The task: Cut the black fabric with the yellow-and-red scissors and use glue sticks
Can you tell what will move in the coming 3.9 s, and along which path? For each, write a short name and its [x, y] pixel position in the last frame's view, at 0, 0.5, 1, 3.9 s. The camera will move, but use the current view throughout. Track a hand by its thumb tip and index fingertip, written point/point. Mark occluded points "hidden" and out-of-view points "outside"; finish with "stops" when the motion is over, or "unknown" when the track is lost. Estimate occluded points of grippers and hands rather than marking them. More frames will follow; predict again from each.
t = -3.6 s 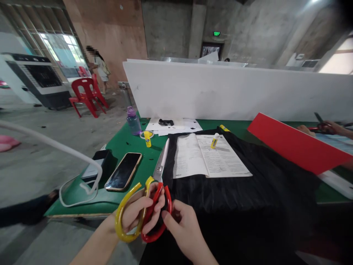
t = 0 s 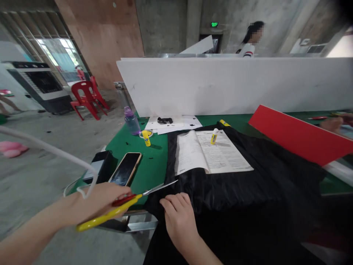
yellow-and-red scissors: hidden hidden [140, 188] [147, 186]
right hand: [169, 204]/[160, 203] [169, 205]/[160, 203] [168, 206]/[160, 203] [174, 206]/[171, 197]

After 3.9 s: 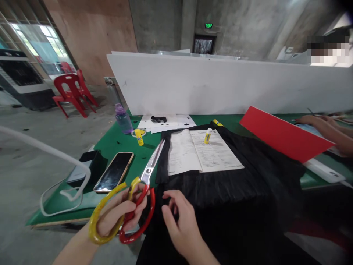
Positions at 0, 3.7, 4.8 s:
right hand: [168, 206]/[165, 197] [167, 210]/[161, 209] [186, 194]/[181, 183]

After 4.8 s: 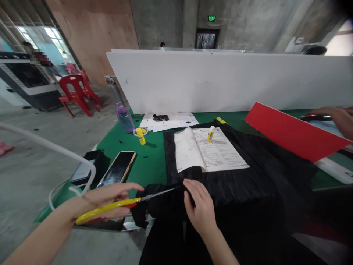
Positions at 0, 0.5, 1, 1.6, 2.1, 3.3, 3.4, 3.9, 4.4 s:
yellow-and-red scissors: hidden hidden hidden [165, 185] [175, 184] [183, 174] [182, 175] [186, 177] [183, 184]
right hand: [188, 195]/[182, 184] [185, 190]/[180, 182] [186, 190]/[180, 182] [188, 197]/[183, 187] [191, 190]/[189, 202] [202, 180]/[198, 188] [203, 180]/[200, 189] [209, 177]/[203, 188] [205, 180]/[206, 197]

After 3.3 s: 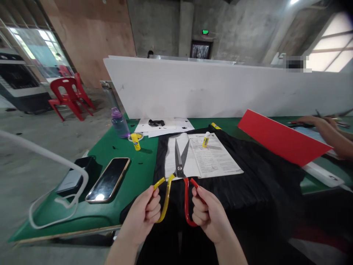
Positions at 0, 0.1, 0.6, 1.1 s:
yellow-and-red scissors: [179, 181] [178, 182] [182, 185] [179, 192]
left hand: [154, 186]/[155, 198] [151, 186]/[152, 198] [146, 190]/[152, 209] [153, 196]/[150, 224]
right hand: [198, 187]/[194, 196] [199, 188]/[196, 197] [205, 184]/[199, 196] [201, 187]/[202, 205]

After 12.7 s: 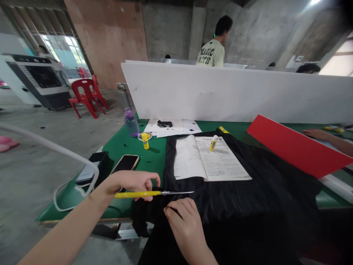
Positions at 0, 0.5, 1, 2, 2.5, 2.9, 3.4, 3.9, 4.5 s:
yellow-and-red scissors: [154, 194] [154, 194] [153, 194] [149, 184] [165, 181] [167, 180] [166, 173] [166, 175] [165, 177]
left hand: [150, 202]/[158, 189] [146, 200]/[155, 186] [146, 201]/[152, 188] [147, 189]/[150, 191] [164, 189]/[167, 186] [162, 197]/[169, 181] [165, 184]/[166, 176] [165, 188]/[166, 180] [167, 187]/[167, 181]
right hand: [170, 211]/[165, 213] [172, 212]/[165, 210] [204, 199]/[199, 187] [198, 198]/[197, 189] [180, 198]/[170, 211] [179, 196]/[172, 202] [180, 184]/[175, 184] [179, 185]/[175, 186] [180, 182]/[175, 182]

